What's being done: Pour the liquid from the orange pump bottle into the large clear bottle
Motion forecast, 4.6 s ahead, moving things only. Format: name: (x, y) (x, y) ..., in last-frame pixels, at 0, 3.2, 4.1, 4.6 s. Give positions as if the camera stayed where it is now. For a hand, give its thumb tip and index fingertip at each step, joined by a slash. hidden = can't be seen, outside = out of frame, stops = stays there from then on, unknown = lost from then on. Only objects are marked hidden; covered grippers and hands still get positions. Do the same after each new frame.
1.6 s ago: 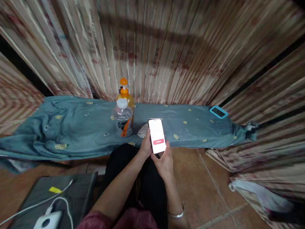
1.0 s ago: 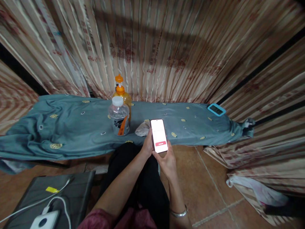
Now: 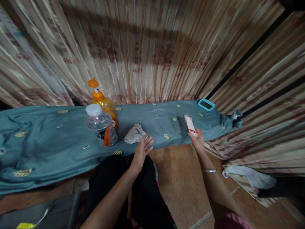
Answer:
smartphone: (190, 125) (203, 121) stops
white bottle cap: (93, 110) (93, 110) (100, 109) hidden
left hand: (143, 136)/(148, 134) (99, 189)/(105, 200) (115, 132)/(86, 120) unknown
right hand: (190, 130)/(194, 128) (157, 176)/(164, 161) (155, 174)/(161, 162) (156, 170)/(164, 156)

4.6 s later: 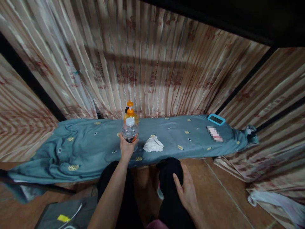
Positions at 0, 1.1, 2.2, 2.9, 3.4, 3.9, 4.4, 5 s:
large clear bottle with orange strap: hidden (132, 136) (136, 138) (138, 138) (140, 137) stops
white bottle cap: hidden (132, 126) (136, 127) (140, 125) (142, 125) stops
white cloth wipe: (153, 144) (154, 148) (163, 142) (159, 140) stops
right hand: (174, 175)/(180, 164) (159, 142)/(160, 136) (152, 144)/(155, 137) (132, 125)/(132, 124) (132, 128)/(135, 118) (138, 130)/(139, 121) (139, 130)/(139, 123) (139, 130)/(137, 119)

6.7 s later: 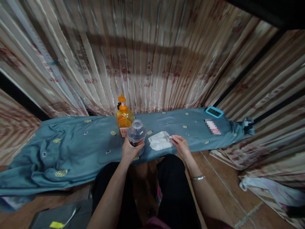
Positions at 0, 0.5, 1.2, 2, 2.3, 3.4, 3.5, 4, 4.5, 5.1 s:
large clear bottle with orange strap: (136, 134) (136, 135) (137, 135) (133, 134) (128, 134) (130, 134) (129, 134) (128, 134) (127, 138) (128, 137)
white bottle cap: (172, 137) (177, 134) (178, 136) (179, 136) (182, 136) (185, 135) stops
orange soap bottle: (124, 120) (124, 120) (124, 120) (124, 120) (124, 120) (124, 120) (117, 118) (130, 117) (152, 134) (155, 146)
orange pump head with tube: (122, 104) (122, 104) (122, 104) (122, 104) (122, 104) (122, 104) (121, 105) (139, 100) (164, 108) (160, 123)
left hand: (143, 143)/(133, 132) (143, 143)/(132, 132) (143, 145)/(133, 132) (140, 142)/(128, 133) (136, 141)/(122, 133) (136, 142)/(123, 131) (136, 142)/(123, 132) (135, 142)/(124, 132) (138, 146)/(115, 134) (162, 153)/(152, 137)
right hand: (172, 134)/(172, 135) (173, 132)/(176, 131) (174, 135)/(177, 132) (176, 135)/(179, 132) (179, 135)/(182, 132) (126, 114)/(129, 109) (120, 112)/(125, 109) (135, 106)/(139, 105) (158, 117)/(162, 115) (155, 131)/(157, 128)

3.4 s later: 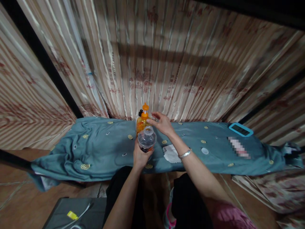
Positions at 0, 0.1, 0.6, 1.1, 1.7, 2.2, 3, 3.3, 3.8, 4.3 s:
orange soap bottle: (142, 123) (142, 123) (154, 124) (174, 144) (174, 158) (175, 163) (174, 164) (174, 163) (175, 164) (175, 167)
orange pump head with tube: (145, 111) (145, 111) (162, 108) (188, 119) (182, 134) (184, 138) (185, 140) (184, 140) (184, 139) (190, 138)
left hand: (152, 149)/(141, 136) (152, 149)/(141, 136) (152, 149)/(142, 137) (154, 154)/(135, 138) (180, 166)/(169, 146) (180, 172)/(172, 151) (179, 173)/(171, 153) (179, 173)/(171, 153) (180, 173)/(172, 153) (181, 176)/(174, 154)
right hand: (147, 120)/(150, 116) (142, 118)/(146, 115) (156, 114)/(160, 113) (180, 127)/(183, 126) (176, 141)/(177, 138) (180, 145)/(179, 141) (178, 147)/(178, 142) (182, 146)/(177, 140) (182, 145)/(178, 139) (190, 141)/(185, 138)

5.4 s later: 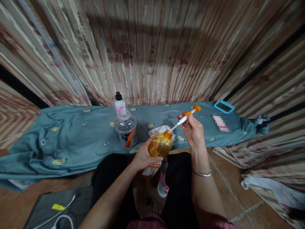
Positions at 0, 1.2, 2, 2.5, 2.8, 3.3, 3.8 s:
orange soap bottle: (158, 150) (155, 145) (153, 144) (153, 141) (152, 141) stops
orange pump head with tube: (187, 115) (192, 104) (202, 104) (222, 109) (229, 128) (200, 127) (194, 123)
left hand: (163, 160)/(157, 138) (159, 155)/(154, 135) (159, 153)/(151, 133) (157, 151)/(150, 132) (156, 149)/(149, 131) stops
right hand: (189, 114)/(185, 115) (192, 104)/(188, 105) (205, 99)/(200, 105) (228, 106)/(220, 107) (235, 123)/(228, 125) (196, 127)/(199, 127) (191, 124)/(195, 123)

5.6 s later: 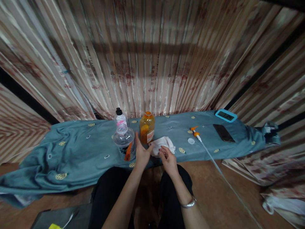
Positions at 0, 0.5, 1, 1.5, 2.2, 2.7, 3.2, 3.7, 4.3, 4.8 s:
large clear bottle with orange strap: (124, 142) (125, 142) (129, 148) (156, 143) (174, 141) (180, 140) (188, 147) (186, 153) (190, 157) (196, 160)
orange soap bottle: (147, 128) (147, 128) (147, 128) (147, 128) (147, 124) (151, 126) (162, 130) (163, 131) (166, 132) (166, 133)
left hand: (153, 145)/(140, 133) (135, 145)/(111, 133) (138, 150)/(126, 140) (165, 150)/(156, 134) (155, 129)/(138, 116) (155, 128)/(146, 118) (167, 138)/(160, 127) (167, 139)/(161, 127) stops
right hand: (159, 150)/(159, 146) (152, 155)/(153, 160) (149, 156)/(148, 153) (175, 158)/(161, 155) (181, 153)/(171, 150) (187, 152)/(175, 149) (196, 161)/(187, 157) (195, 168)/(191, 165) (201, 172)/(195, 170) (214, 178)/(202, 173)

